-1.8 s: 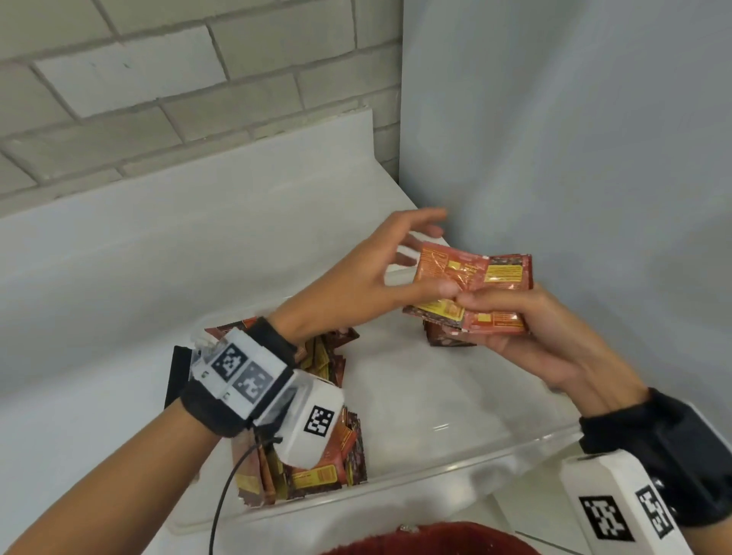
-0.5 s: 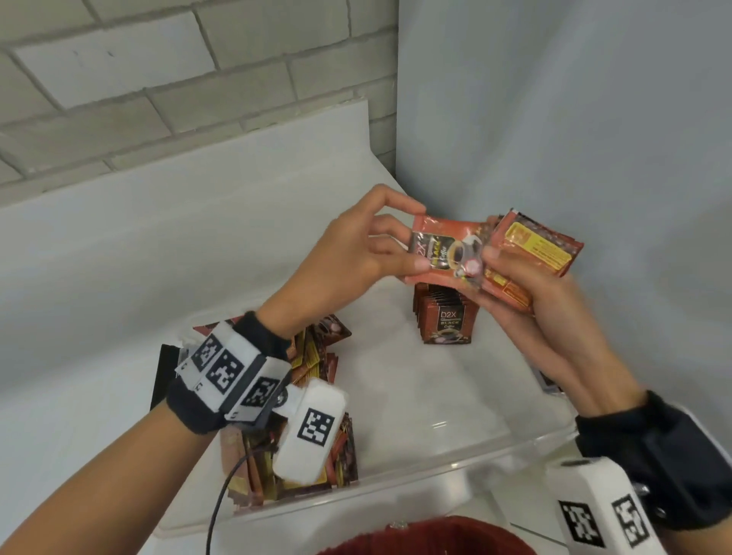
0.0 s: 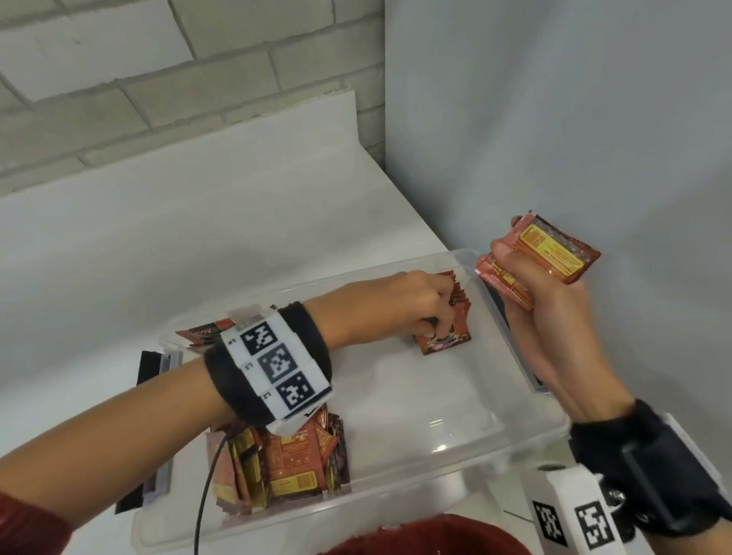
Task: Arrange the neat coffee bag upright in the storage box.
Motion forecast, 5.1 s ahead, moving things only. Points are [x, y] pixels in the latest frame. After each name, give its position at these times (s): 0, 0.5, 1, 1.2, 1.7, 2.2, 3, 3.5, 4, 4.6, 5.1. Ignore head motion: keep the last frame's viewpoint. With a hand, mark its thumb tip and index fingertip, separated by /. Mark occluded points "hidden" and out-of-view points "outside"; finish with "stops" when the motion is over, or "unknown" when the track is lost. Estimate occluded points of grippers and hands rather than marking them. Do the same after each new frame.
stack of red coffee sachets: [540, 256] [534, 258] [534, 259] [530, 258] [486, 279] [514, 261] [543, 262] [544, 262] [534, 263] [530, 261] [528, 263]
red coffee sachet: hidden hidden hidden hidden [479, 277] [485, 297] [432, 324] [446, 325] stops
left hand: [430, 325]/[437, 332] [460, 312]/[446, 320] [438, 345]/[464, 330] [442, 290]/[450, 295] [458, 252]/[456, 237] [438, 290]/[433, 291] [416, 329]/[445, 328] [433, 326]/[462, 323] [434, 336]/[462, 327] [436, 306]/[448, 302] [450, 279]/[453, 242]
right hand: [496, 247]/[510, 234] [486, 253]/[497, 240] [486, 254]/[497, 238] [484, 255]/[496, 234] [477, 273]/[444, 249] [484, 262]/[468, 234] [501, 247]/[517, 205] [510, 240]/[520, 205] [529, 245]/[513, 221] [494, 251]/[501, 212] [477, 264]/[487, 213]

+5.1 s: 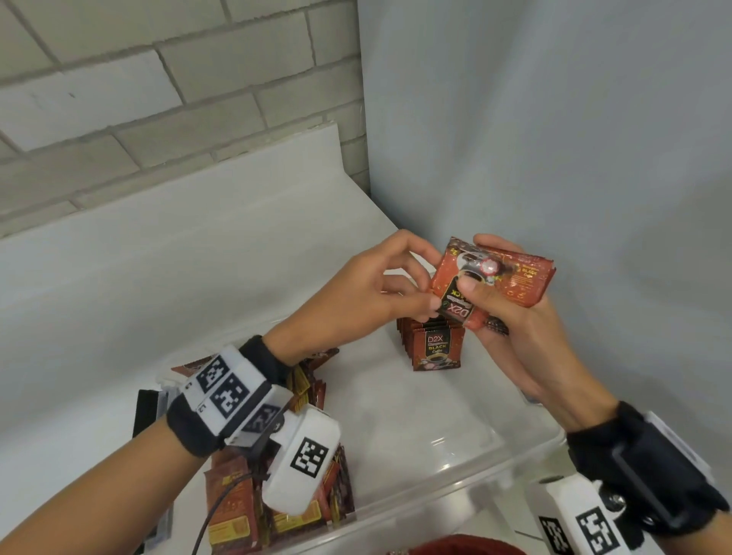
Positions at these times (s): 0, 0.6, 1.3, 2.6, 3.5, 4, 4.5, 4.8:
stack of red coffee sachets: [509, 280] [504, 288] [497, 289] [494, 277] [502, 291] [503, 287] [520, 282] [521, 282]
red coffee sachet: [467, 283] [443, 299] [440, 347] [437, 352] [437, 352] [437, 352] hidden hidden
red coffee sachet: hidden hidden hidden [478, 273] [443, 310] [444, 292] [428, 353] [440, 349]
left hand: [438, 300]/[439, 265] [433, 305]/[430, 256] [427, 350]/[434, 359] [422, 280]/[428, 280] [432, 275]/[451, 278] [437, 298]/[442, 266] [431, 365]/[443, 356] [428, 366]/[438, 362]
right hand: [462, 284]/[468, 236] [459, 296]/[459, 244] [464, 270]/[473, 243] [468, 271]/[474, 233] [447, 289]/[450, 254] [444, 299]/[457, 241] [519, 237]/[497, 228] [515, 242]/[496, 231]

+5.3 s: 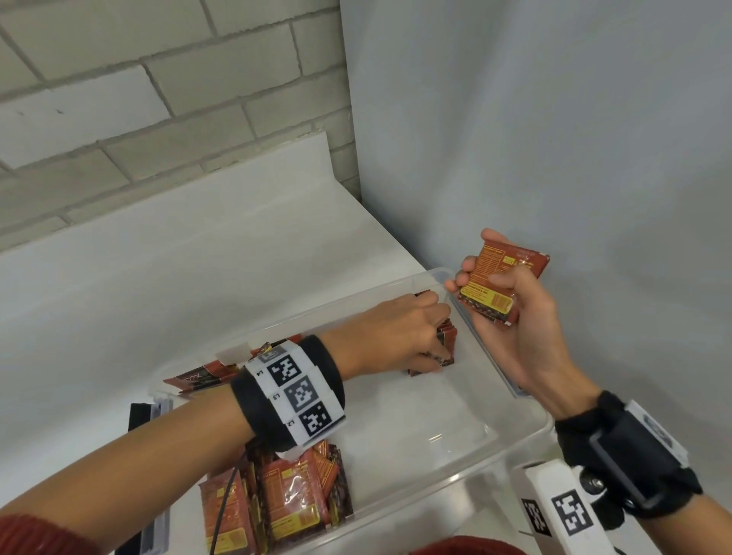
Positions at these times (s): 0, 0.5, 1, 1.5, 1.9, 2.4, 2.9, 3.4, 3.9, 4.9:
stack of red coffee sachets: [503, 280] [498, 281] [500, 296] [491, 295] [495, 291] [502, 295] [497, 297] [493, 296] [499, 284] [499, 290]
red coffee sachet: hidden [484, 274] [470, 265] [440, 307] [437, 297] [436, 315] [433, 355] [440, 353] [434, 360] [434, 360]
red coffee sachet: hidden hidden hidden hidden hidden hidden hidden [484, 298] [468, 288] [433, 269]
left hand: [443, 367]/[440, 360] [434, 314]/[440, 316] [447, 281]/[452, 244] [439, 287]/[446, 279] [410, 241]/[414, 237] [412, 313]/[435, 305] [436, 354]/[451, 357] [443, 364]/[442, 368] [457, 341]/[458, 329] [406, 260]/[424, 251]
right hand: [485, 274]/[481, 235] [476, 265]/[474, 237] [465, 262]/[442, 251] [447, 275]/[430, 259] [452, 281]/[448, 256] [478, 256]/[471, 239] [484, 252]/[466, 242] [475, 278]/[455, 243] [467, 266]/[463, 232] [460, 274]/[452, 240]

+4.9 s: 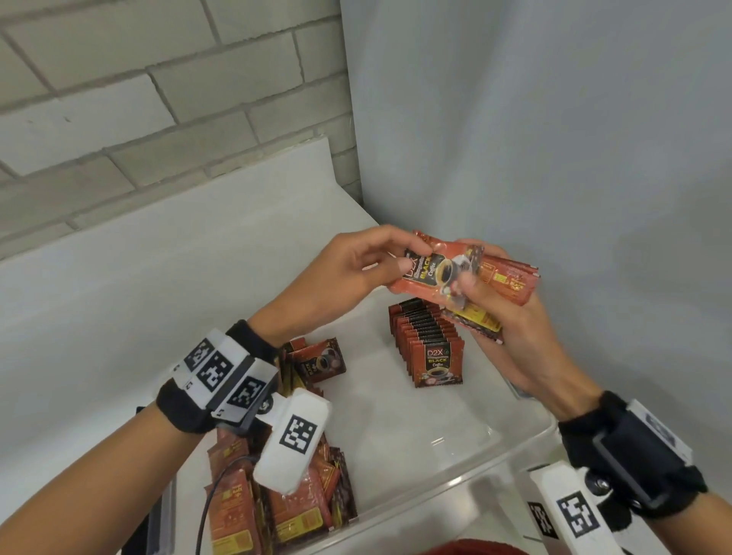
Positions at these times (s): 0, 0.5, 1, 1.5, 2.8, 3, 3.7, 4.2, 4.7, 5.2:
stack of red coffee sachets: [501, 292] [506, 289] [505, 290] [501, 289] [485, 289] [489, 291] [506, 284] [507, 284] [502, 282] hidden
red coffee sachet: [436, 271] [437, 364] [455, 353] [453, 354] [441, 364] [441, 364] [441, 364] hidden hidden hidden
red coffee sachet: hidden hidden hidden [493, 292] [446, 301] [441, 310] [443, 316] [442, 363] [453, 357] [443, 370]
left hand: [408, 263]/[426, 254] [431, 360]/[450, 349] [436, 360]/[441, 364] [443, 383]/[450, 372] [438, 283]/[447, 275] [434, 286]/[446, 278] [428, 322]/[442, 304] [437, 364]/[453, 365] [459, 387]/[459, 373] [441, 307]/[451, 309]
right hand: [462, 276]/[454, 243] [499, 247]/[481, 235] [498, 251]/[476, 238] [492, 264]/[476, 243] [526, 249]/[446, 248] [454, 283]/[433, 270] [483, 256]/[471, 242] [501, 249]/[472, 244] [493, 266]/[476, 262] [472, 272]/[461, 251]

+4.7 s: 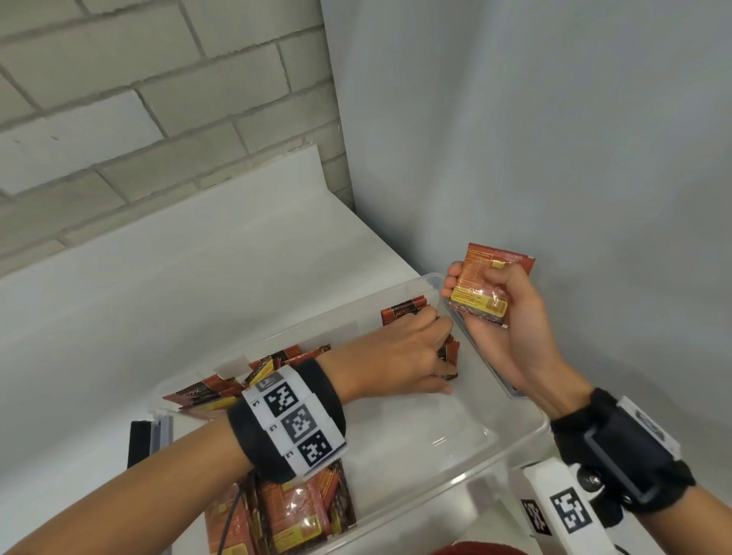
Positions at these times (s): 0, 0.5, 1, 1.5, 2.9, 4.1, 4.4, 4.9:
red coffee sachet: [446, 359] [435, 373] [435, 373] [435, 373] hidden hidden hidden hidden
red coffee sachet: hidden [468, 273] [430, 299] [413, 311] [431, 376] stops
left hand: [453, 389]/[453, 374] [431, 310]/[441, 311] [409, 285]/[424, 283] [410, 307]/[413, 264] [365, 354]/[382, 336] [402, 402]/[439, 372] [345, 371]/[383, 356] [271, 383]/[317, 366]
right hand: [481, 268]/[463, 264] [458, 275]/[447, 254] [456, 303]/[427, 268] [434, 305]/[441, 301] [417, 405]/[420, 396] [435, 396]/[427, 384] [429, 404]/[428, 406] [278, 502]/[315, 456]

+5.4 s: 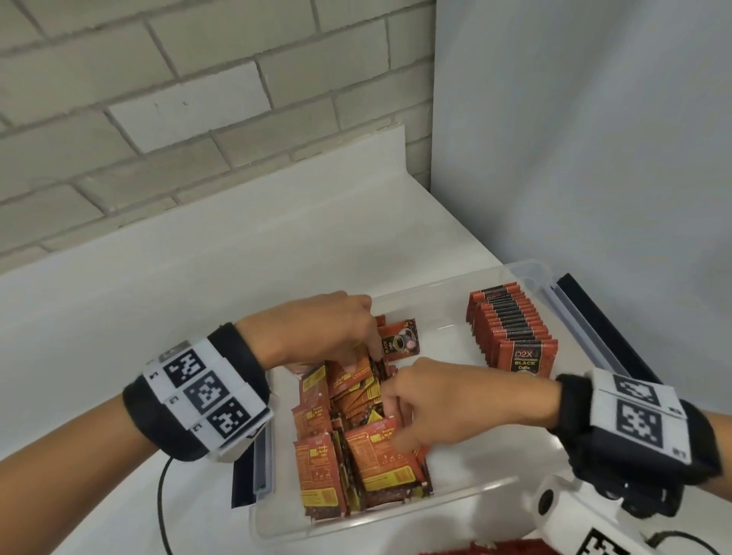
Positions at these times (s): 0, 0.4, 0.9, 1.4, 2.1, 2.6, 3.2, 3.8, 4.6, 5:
bunch of orange-red coffee sachets: [383, 458] [397, 377] [422, 281] [436, 234] [425, 225] [416, 218] [412, 226] [413, 221] [404, 224] [425, 220]
left hand: [363, 365]/[389, 355] [363, 356]/[372, 352] [424, 228]/[449, 215] [429, 196]/[466, 219] [398, 213]/[406, 200] [415, 225]/[400, 189] [389, 208]/[399, 195] [402, 215]/[402, 198] [387, 204]/[399, 194] [386, 202]/[418, 202]
right hand: [381, 440]/[388, 426] [406, 367]/[404, 368] [443, 259]/[455, 255] [452, 203]/[453, 205] [432, 212]/[460, 205] [433, 212]/[428, 201] [422, 230]/[416, 218] [428, 215]/[423, 202] [414, 233]/[405, 224] [428, 211]/[425, 197]

